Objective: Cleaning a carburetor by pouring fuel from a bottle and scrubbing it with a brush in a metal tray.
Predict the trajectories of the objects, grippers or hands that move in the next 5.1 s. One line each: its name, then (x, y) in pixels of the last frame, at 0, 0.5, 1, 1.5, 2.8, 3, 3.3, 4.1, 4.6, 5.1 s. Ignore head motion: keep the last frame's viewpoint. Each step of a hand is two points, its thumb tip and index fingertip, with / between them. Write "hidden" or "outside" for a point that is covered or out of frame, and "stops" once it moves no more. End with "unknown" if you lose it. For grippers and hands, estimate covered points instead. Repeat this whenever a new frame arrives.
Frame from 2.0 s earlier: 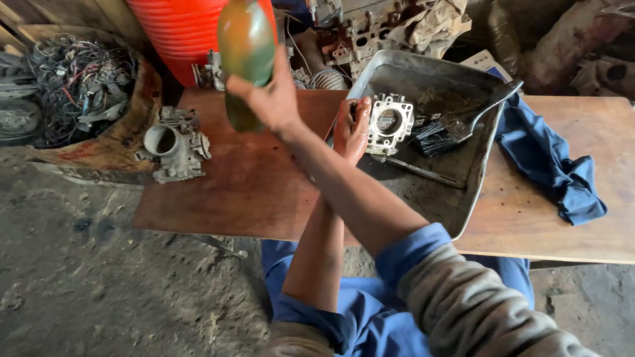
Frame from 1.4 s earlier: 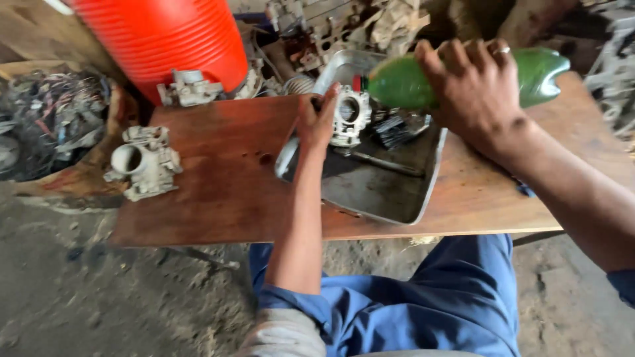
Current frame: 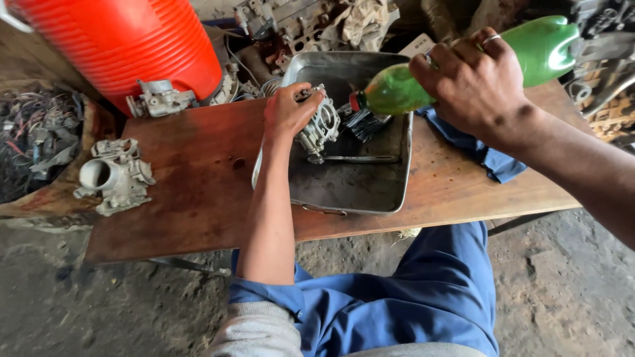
green plastic bottle with red cap: (468, 67) (473, 74) (468, 75) (484, 63) (480, 71) (482, 72) (483, 75) (491, 77) (510, 62) (515, 70)
silver metal carburetor: (317, 124) (316, 105) (316, 106) (318, 113) (317, 108) (315, 109) (315, 111) (317, 111) (320, 101) (316, 98)
left hand: (322, 92)/(311, 87) (329, 114)/(291, 79) (329, 107)/(296, 91) (302, 75)/(307, 76) (322, 107)/(310, 96) (316, 101)/(304, 85) (318, 103)/(311, 98) (314, 81)/(283, 96) (305, 69)/(303, 70) (292, 79)/(296, 73)
right hand: (433, 72)/(421, 56) (436, 74)/(424, 55) (435, 71)/(426, 59) (445, 61)/(438, 38) (445, 73)/(434, 48) (449, 75)/(437, 43) (440, 78)/(438, 49) (452, 72)/(448, 52) (459, 63)/(459, 34) (461, 71)/(452, 47)

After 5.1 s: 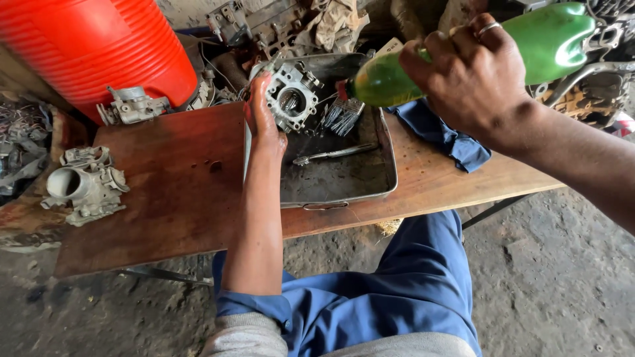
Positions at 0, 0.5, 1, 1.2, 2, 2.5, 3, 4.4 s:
green plastic bottle with red cap: (468, 61) (479, 41) (480, 57) (482, 59) (500, 43) (504, 42) (496, 63) (477, 72)
silver metal carburetor: (290, 97) (289, 103) (295, 91) (290, 88) (291, 99) (292, 99) (291, 95) (279, 90)
left hand: (265, 78)/(269, 73) (281, 72)/(250, 88) (277, 70)/(270, 69) (253, 71)/(282, 71) (263, 98)/(292, 100) (248, 94)/(308, 99) (246, 92)/(316, 95) (315, 90)/(252, 88)
right hand: (422, 65)/(412, 42) (435, 40)/(426, 24) (435, 49)/(422, 34) (429, 63)/(422, 36) (467, 37)/(452, 24) (478, 43)/(462, 25) (440, 55)/(442, 36) (436, 62)/(430, 43)

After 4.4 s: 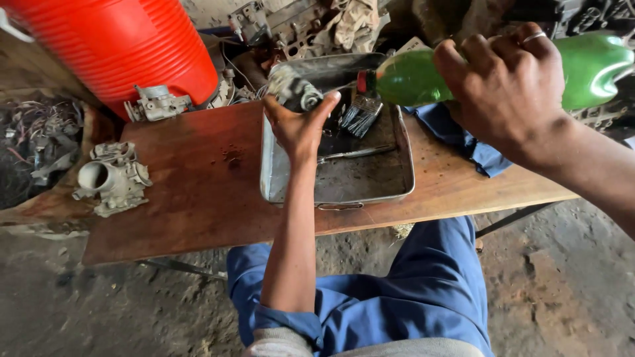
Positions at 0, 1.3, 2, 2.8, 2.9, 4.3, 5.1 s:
green plastic bottle with red cap: (499, 74) (507, 72) (518, 58) (511, 63) (511, 56) (461, 43) (456, 42)
silver metal carburetor: (295, 91) (316, 98) (322, 100) (323, 109) (317, 109) (333, 118) (331, 117)
left hand: (331, 91)/(269, 89) (334, 124)/(298, 79) (335, 125)/(307, 85) (329, 138)/(309, 89) (328, 138)/(304, 93) (315, 125)/(314, 126) (314, 124)/(313, 125)
right hand: (456, 64)/(450, 45) (457, 67)/(446, 46) (473, 46)/(476, 40) (457, 60)/(467, 42) (464, 49)/(472, 28) (435, 36)/(418, 34) (426, 36)/(412, 32)

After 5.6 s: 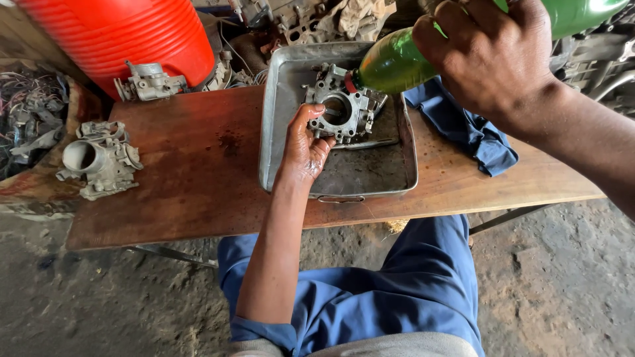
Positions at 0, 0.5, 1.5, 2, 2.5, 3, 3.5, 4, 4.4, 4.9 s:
green plastic bottle with red cap: (481, 33) (479, 31) (484, 26) (485, 28) (485, 30) (447, 69) (470, 74) stops
silver metal carburetor: (338, 106) (337, 108) (340, 108) (339, 108) (338, 108) (334, 104) (339, 108) (338, 115) (331, 119) (328, 127)
left hand: (321, 109)/(317, 113) (317, 109)/(317, 113) (317, 110)/(317, 111) (316, 110)/(316, 110) (315, 109)/(318, 111) (311, 104)/(318, 106) (315, 107)/(315, 110) (316, 106)/(313, 107) (307, 101)/(311, 108) (304, 97)/(309, 105)
right hand: (450, 23)/(435, 24) (442, 26)/(429, 22) (449, 15)/(440, 20) (450, 17)/(435, 18) (450, 15)/(437, 19) (426, 103)/(443, 47) (443, 94)/(476, 43) (440, 111)/(493, 100) (378, 109)/(384, 101) (362, 107)/(360, 105)

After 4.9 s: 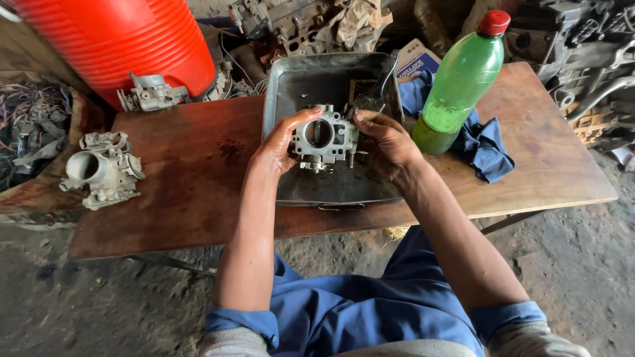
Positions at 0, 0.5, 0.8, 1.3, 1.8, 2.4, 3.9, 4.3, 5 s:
left hand: (300, 109)/(305, 115) (301, 108)/(306, 116) (302, 110)/(307, 119) (305, 112)/(308, 121) (305, 107)/(309, 119) (306, 107)/(309, 120) (308, 113)/(311, 127) (309, 112)/(312, 125) (304, 110)/(306, 122)
right hand: (357, 117)/(355, 116) (353, 117)/(356, 118) (354, 119)/(362, 122) (353, 121)/(358, 128) (351, 124)/(346, 128) (354, 125)/(355, 129) (350, 131)/(349, 137) (348, 129)/(345, 131) (344, 125)/(338, 127)

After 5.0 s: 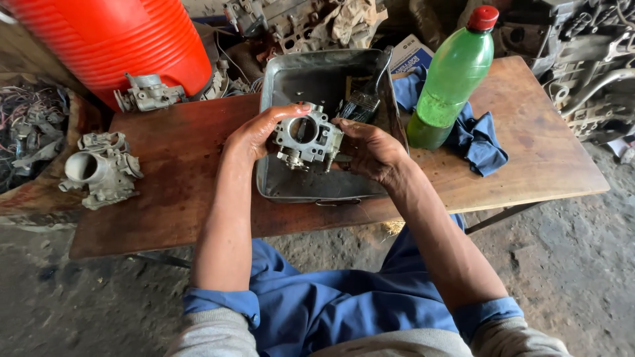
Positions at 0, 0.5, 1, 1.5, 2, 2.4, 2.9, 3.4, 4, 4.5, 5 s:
left hand: (299, 106)/(302, 118) (301, 107)/(304, 117) (306, 108)/(306, 112) (308, 109)/(309, 107) (302, 112)/(305, 109) (301, 113)/(303, 108) (300, 113)/(302, 107) (301, 114)/(303, 108) (326, 110)/(309, 98) (331, 117)/(315, 96) (335, 126)/(328, 97)
right hand: (339, 121)/(334, 122) (339, 125)/(348, 127) (340, 130)/(344, 124) (344, 129)/(351, 128) (340, 133)/(342, 126) (337, 133)/(339, 127) (337, 130)/(347, 129) (336, 131)/(339, 126) (338, 133)/(337, 122) (335, 139)/(340, 139) (339, 144)/(355, 115)

